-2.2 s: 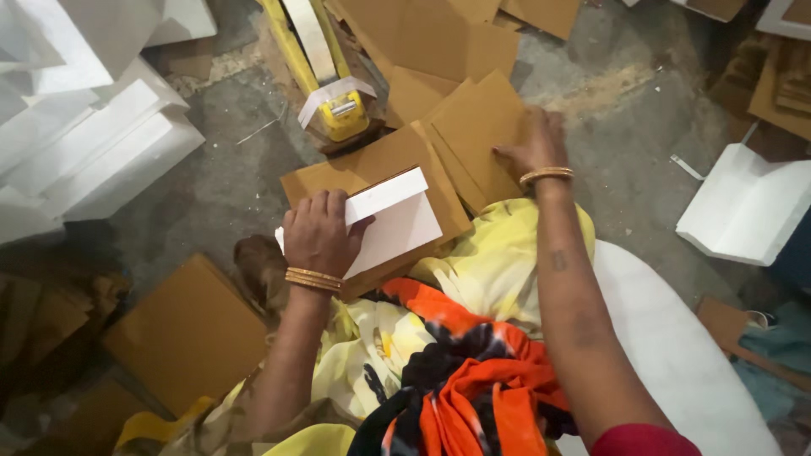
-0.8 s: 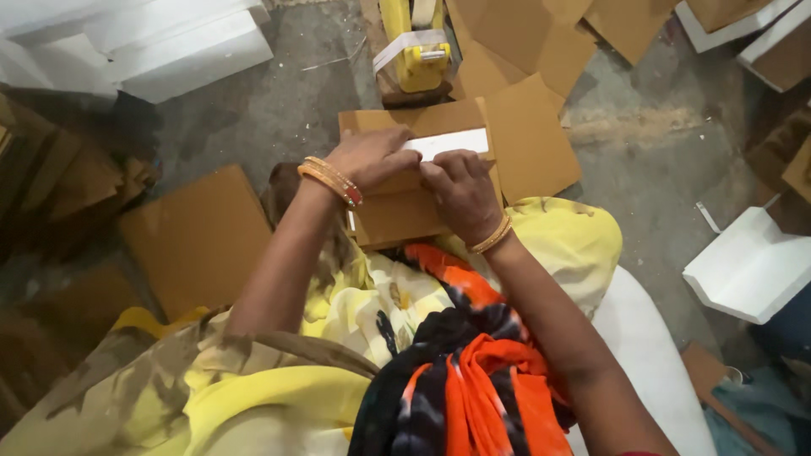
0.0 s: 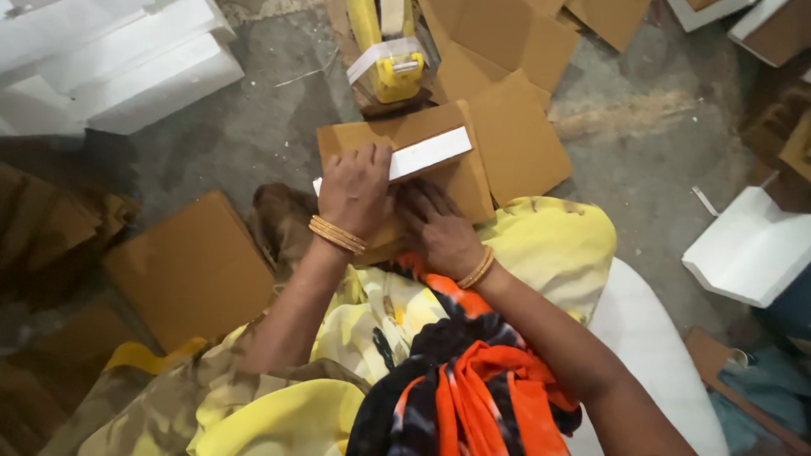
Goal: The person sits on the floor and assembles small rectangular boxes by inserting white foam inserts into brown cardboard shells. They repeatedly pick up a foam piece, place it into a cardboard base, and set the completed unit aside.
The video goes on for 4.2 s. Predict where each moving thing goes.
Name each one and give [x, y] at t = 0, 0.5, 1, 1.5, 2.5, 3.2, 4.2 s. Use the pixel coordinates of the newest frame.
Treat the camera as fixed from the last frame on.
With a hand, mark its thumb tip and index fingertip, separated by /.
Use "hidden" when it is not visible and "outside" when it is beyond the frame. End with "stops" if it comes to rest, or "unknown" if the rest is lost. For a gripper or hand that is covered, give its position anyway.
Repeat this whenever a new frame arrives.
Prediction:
white foam corner piece: [399, 162] [398, 143] [394, 146] [393, 140] [374, 145] [373, 136] [375, 144]
brown cardboard liner sheet: [403, 209] [423, 174] [418, 186] [411, 182] [391, 184] stops
left hand: [392, 184]/[385, 158] [393, 163]/[380, 132] [406, 159]/[379, 137] [397, 165]/[379, 135] [377, 163]/[359, 133] [384, 159]/[361, 131] [380, 168]/[363, 130]
right hand: [402, 241]/[397, 203] [383, 216]/[376, 184] [476, 156]/[470, 156] [472, 118]/[449, 92] [420, 96]/[422, 95] [427, 154]/[430, 153] [451, 101]/[449, 62]

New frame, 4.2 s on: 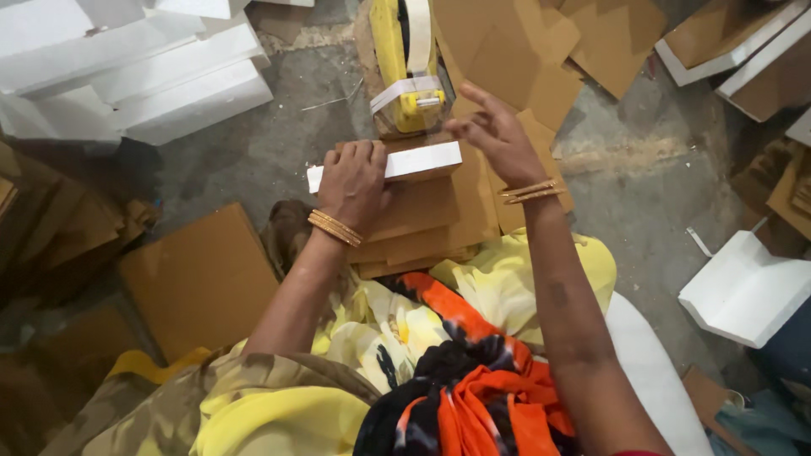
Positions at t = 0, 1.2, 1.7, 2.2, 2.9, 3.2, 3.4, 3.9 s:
white foam corner piece: [390, 165] [399, 174] [431, 167] [455, 172] [467, 150] [465, 148] [470, 148] [474, 151]
brown cardboard liner sheet: [408, 205] [414, 213] [430, 209] [450, 211] [481, 187] [482, 186] [483, 186] [462, 199]
left hand: [394, 188]/[380, 151] [395, 191]/[392, 163] [378, 189]/[372, 157] [389, 189]/[393, 154] [401, 176]/[402, 137] [426, 174]/[411, 142] [427, 172]/[414, 144] [406, 176]/[410, 144]
right hand: [465, 129]/[465, 92] [458, 144]/[459, 122] [483, 179]/[476, 159] [505, 95]/[497, 84] [422, 189]/[418, 184] [422, 189]/[416, 181] [420, 197]/[413, 189] [422, 122]/[435, 68]

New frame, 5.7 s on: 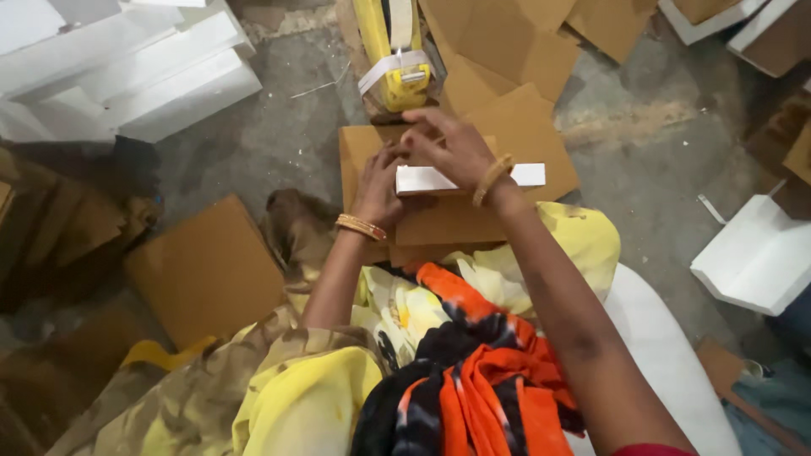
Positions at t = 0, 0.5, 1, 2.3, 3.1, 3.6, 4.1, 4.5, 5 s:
white foam corner piece: [456, 179] [473, 84] [385, 146] [383, 146] [383, 145] [387, 149] [402, 175] [404, 165] [403, 164]
brown cardboard liner sheet: [454, 215] [464, 172] [405, 184] [399, 182] [397, 188] [398, 189] [405, 208] stops
left hand: [423, 200]/[409, 167] [428, 183]/[396, 139] [374, 162]/[373, 133] [372, 160]/[372, 139] [378, 166]/[376, 144] [376, 155]/[378, 143] [393, 178]/[399, 158] stops
right hand: [412, 144]/[411, 115] [489, 160]/[512, 133] [471, 187]/[502, 156] [429, 116]/[436, 126] [439, 153]/[440, 118] [414, 110]/[421, 64] [434, 155]/[435, 110] [460, 150]/[459, 138] [442, 166]/[447, 153]

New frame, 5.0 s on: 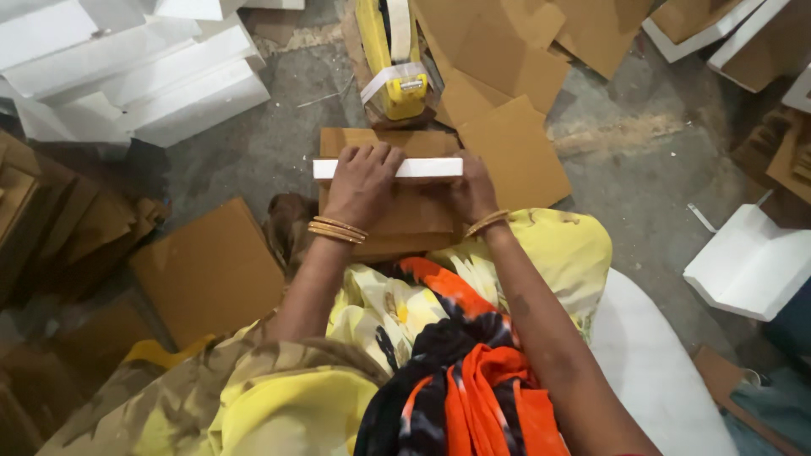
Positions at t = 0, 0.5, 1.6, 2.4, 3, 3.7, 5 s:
white foam corner piece: [403, 167] [439, 158] [458, 139] [452, 143] [452, 168] [446, 175] outside
brown cardboard liner sheet: [405, 205] [432, 195] [471, 175] [448, 183] [448, 204] [444, 212] hidden
left hand: [388, 177]/[397, 155] [373, 168]/[378, 151] [413, 162]/[403, 138] [409, 173]/[403, 138] [414, 187]/[408, 159] [427, 198]/[418, 168] [410, 203]/[383, 162]
right hand: [441, 169]/[447, 157] [498, 106]/[494, 92] [415, 185]/[409, 178] [409, 109]/[418, 58] [415, 146]/[429, 78] [415, 148]/[420, 97] outside

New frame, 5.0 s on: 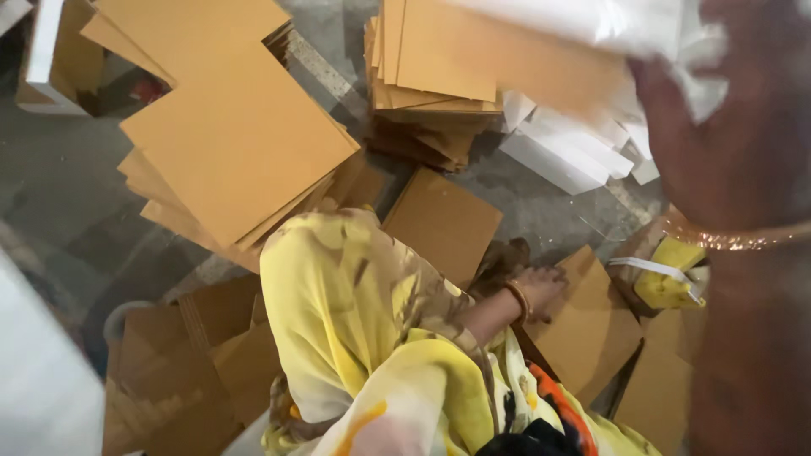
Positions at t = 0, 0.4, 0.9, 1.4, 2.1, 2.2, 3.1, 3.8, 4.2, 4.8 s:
white foam corner piece: [596, 23] [612, 69] [624, 100] [630, 118] [645, 287] [591, 329] [578, 353] [579, 335] [572, 338] [575, 344]
brown cardboard outer sheet: [585, 323] [585, 323] [585, 323] [585, 323] [585, 323] [585, 323] [611, 322] [623, 309] [610, 319] [639, 331]
left hand: [550, 323]/[566, 283] [550, 321]/[556, 290] [558, 325]/[573, 268] [563, 318]/[574, 261] [551, 286]/[555, 258] [547, 263]/[549, 246] [588, 288]/[594, 275] [550, 252]/[553, 241] [573, 281]/[582, 269] [593, 304]/[599, 286]
right hand: [636, 95]/[692, 26] [568, 218]/[590, 179] [661, 258]/[684, 247] [637, 116]/[697, 108] [679, 365]/[717, 341] [638, 387]/[662, 366] [606, 413]/[632, 390] [604, 381]/[633, 363] [605, 381]/[633, 354] [606, 389]/[636, 357]

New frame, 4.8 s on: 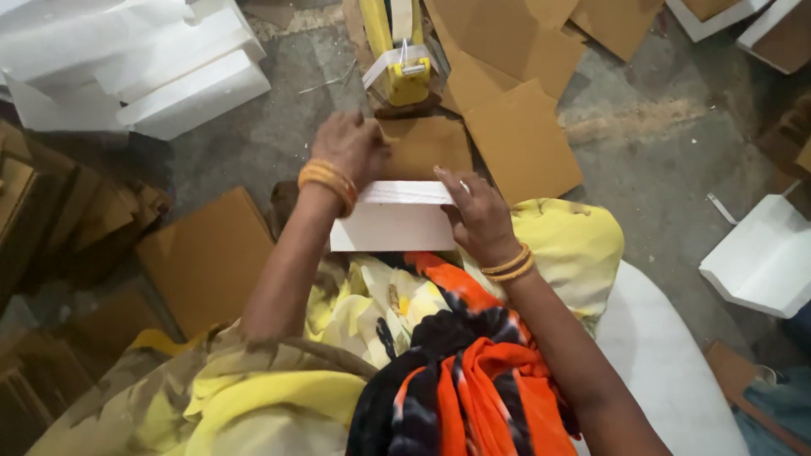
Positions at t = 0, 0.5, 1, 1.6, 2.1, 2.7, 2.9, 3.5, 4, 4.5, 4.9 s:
white foam corner piece: [399, 213] [414, 186] [404, 182] [411, 166] [423, 161] [417, 158] [417, 163] [379, 217] [410, 155] stops
brown cardboard outer sheet: [416, 152] [420, 155] [403, 148] [412, 223] [417, 225] [411, 222] [414, 223] hidden hidden hidden hidden
brown cardboard liner sheet: hidden hidden hidden hidden [524, 123] [526, 110] [535, 113] [421, 186] [388, 217] [394, 207] [397, 209]
left hand: [388, 156]/[376, 136] [407, 185]/[405, 156] [377, 176]/[355, 146] [409, 168]/[387, 138] [422, 159]/[402, 136] [415, 156]/[399, 132] [416, 159]/[398, 134] [391, 172]/[385, 160] [401, 172]/[395, 139] [391, 187]/[382, 148] [391, 191]/[383, 148]
right hand: [458, 209]/[440, 170] [444, 182]/[452, 149] [432, 187]/[465, 126] [435, 167]/[447, 132] [499, 170]/[522, 132] [516, 155]/[517, 126] [523, 130]/[526, 112] [451, 225]/[438, 210] [402, 246]/[387, 218] [401, 243]/[391, 203] [406, 238]/[403, 196]

